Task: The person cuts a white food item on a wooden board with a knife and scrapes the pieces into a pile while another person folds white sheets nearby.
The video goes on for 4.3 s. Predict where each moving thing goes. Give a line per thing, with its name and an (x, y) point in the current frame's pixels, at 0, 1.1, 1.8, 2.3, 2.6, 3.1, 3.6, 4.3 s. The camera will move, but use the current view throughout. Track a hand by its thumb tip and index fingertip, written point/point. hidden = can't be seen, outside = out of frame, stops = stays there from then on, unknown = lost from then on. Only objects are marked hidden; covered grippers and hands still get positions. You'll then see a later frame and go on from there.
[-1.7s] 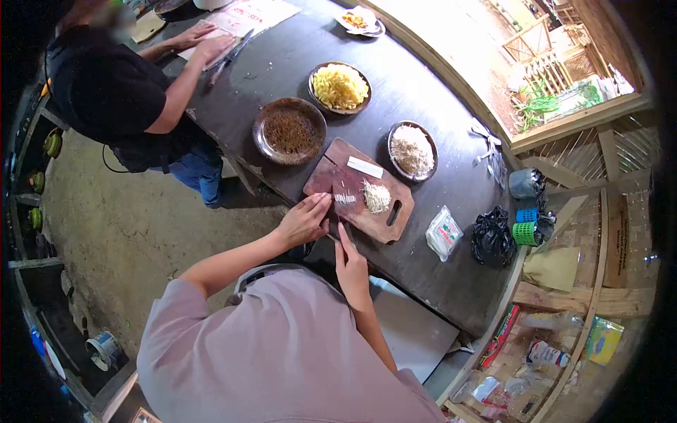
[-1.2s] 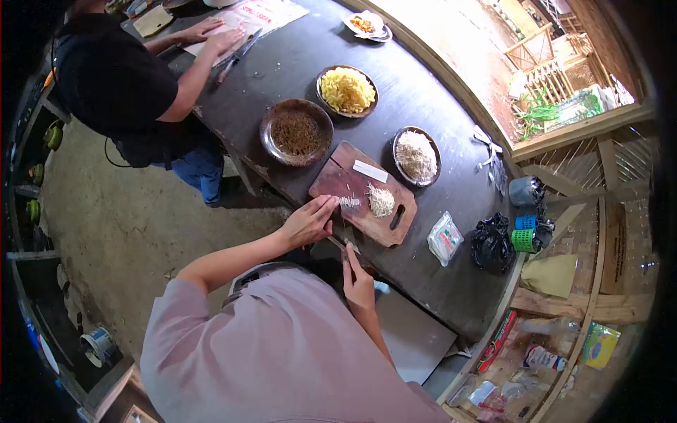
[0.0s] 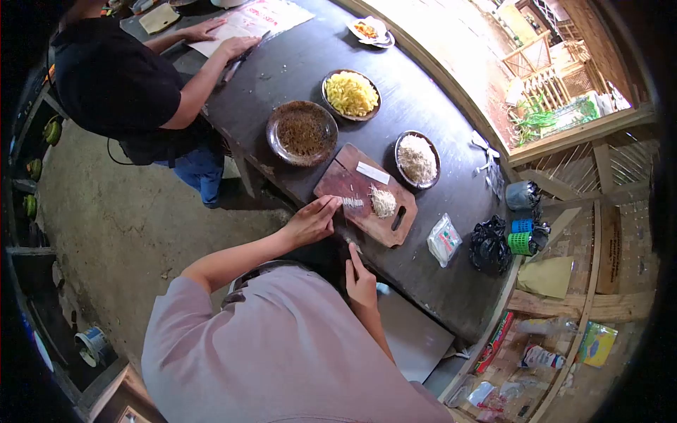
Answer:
kitchen knife: (346, 225) (341, 209) (339, 202) (339, 204) (340, 211) (338, 203) (339, 202) (343, 225)
right hand: (348, 259)/(352, 240) (343, 240)/(346, 221) (340, 235)/(345, 215) (342, 237)/(345, 217) (343, 243)/(346, 224) (341, 235)/(344, 217) (341, 233)/(344, 215) (345, 256)/(348, 238)

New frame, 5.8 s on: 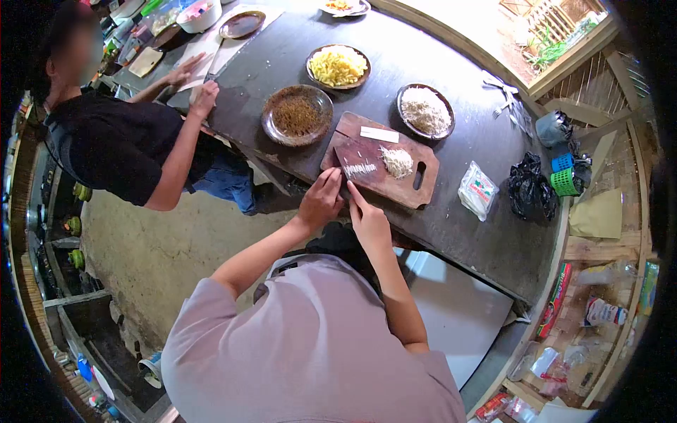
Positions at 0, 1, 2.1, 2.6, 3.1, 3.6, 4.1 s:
kitchen knife: (343, 170) (357, 186) (369, 186) (363, 184) (359, 180) (357, 170) (359, 179)
bunch of white food slivers: (360, 169) (368, 166) (382, 160) hidden hidden hidden hidden
left hand: (337, 193)/(338, 169) (335, 189)/(342, 167) (348, 185)/(352, 165) stops
right hand: (352, 200)/(350, 180) (365, 215)/(367, 196) (370, 217)/(376, 194) (363, 220)/(368, 190) (360, 215)/(363, 187) (360, 206)/(363, 180) (363, 215)/(365, 188)

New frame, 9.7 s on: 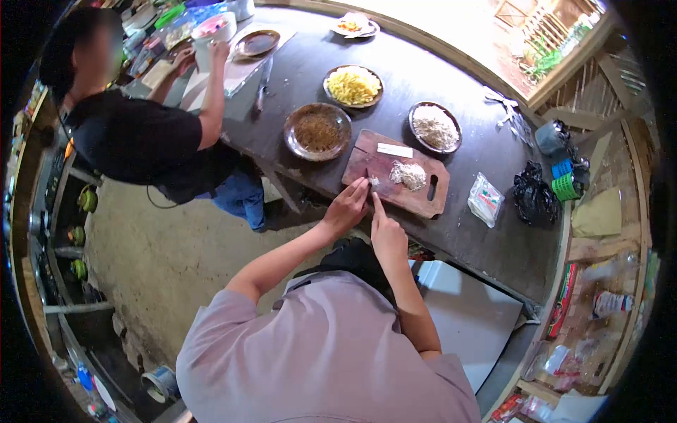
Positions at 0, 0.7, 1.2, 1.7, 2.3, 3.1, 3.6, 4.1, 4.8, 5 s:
kitchen knife: (371, 184) (372, 186) (370, 185) (373, 193) (375, 197) (376, 200) (373, 195) (373, 191) (374, 199) (373, 192)
right hand: (374, 216)/(377, 190) (376, 219)/(378, 196) (373, 216)/(377, 191) (377, 225)/(378, 202) (376, 228)/(380, 204) (379, 232)/(382, 209) (377, 227)/(381, 204) (375, 220)/(378, 196) (375, 230)/(380, 206) (376, 223)/(379, 200)

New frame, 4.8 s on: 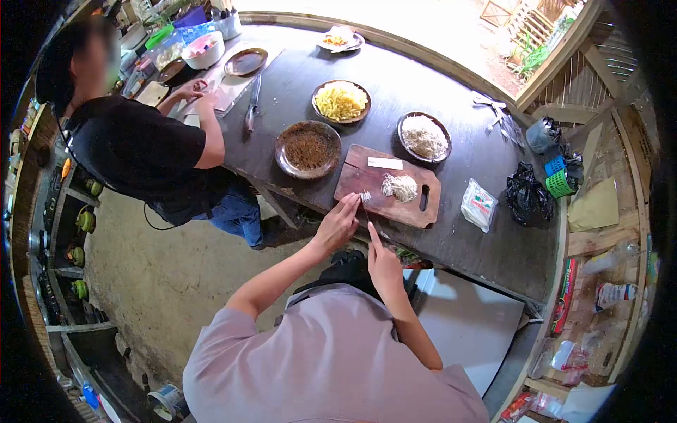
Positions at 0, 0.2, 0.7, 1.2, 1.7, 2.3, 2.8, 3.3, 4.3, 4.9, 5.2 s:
kitchen knife: (366, 213) (365, 206) (363, 204) (362, 202) (364, 208) (366, 209) (364, 204) (363, 206) (361, 215) (376, 201) (387, 206)
bunch of white food slivers: (365, 196) (365, 196) (365, 196) (365, 196) (365, 196) (365, 196) (365, 196) (365, 196) (365, 196) (388, 189) hidden
left hand: (354, 217)/(357, 194) (354, 218)/(356, 195) (353, 216)/(356, 195) (353, 217)/(355, 196) (352, 216)/(355, 196) (352, 217)/(357, 196) (351, 217)/(356, 196) (351, 218)/(355, 196) (347, 195)/(351, 183) (363, 169)/(367, 154) (375, 164)/(380, 137)
right hand: (369, 243)/(372, 220) (369, 237)/(371, 214) (370, 233)/(371, 209) (367, 231)/(367, 209) (368, 238)/(369, 215) (371, 239)/(372, 216) (371, 235)/(370, 213) (370, 237)/(370, 213) (374, 240)/(373, 219) (384, 227)/(383, 210) (394, 231)/(395, 213)

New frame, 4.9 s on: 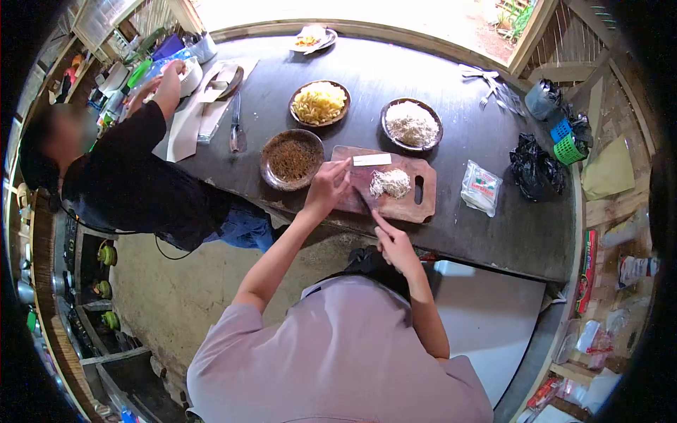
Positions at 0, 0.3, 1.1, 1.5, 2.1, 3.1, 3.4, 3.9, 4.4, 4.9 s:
kitchen knife: (365, 202) (377, 205) (391, 202) (387, 206) (380, 203) (372, 204) (374, 210) (374, 208) (368, 198) (366, 195)
white food strip: (372, 163) (372, 163) (377, 162) (361, 181) (355, 194) (348, 199) stops
left hand: (347, 172)/(348, 155) (361, 163)/(360, 135) (363, 159)/(366, 141) (346, 186)/(351, 172) (358, 202)/(364, 190) (367, 217)/(363, 192) stops
right hand: (377, 228)/(374, 210) (387, 231)/(387, 211) (402, 229)/(400, 211) (395, 237)/(394, 217) (386, 234)/(388, 209) (378, 235)/(377, 208) (382, 241)/(379, 215) (385, 243)/(380, 212) (381, 232)/(374, 203) (380, 228)/(371, 198)

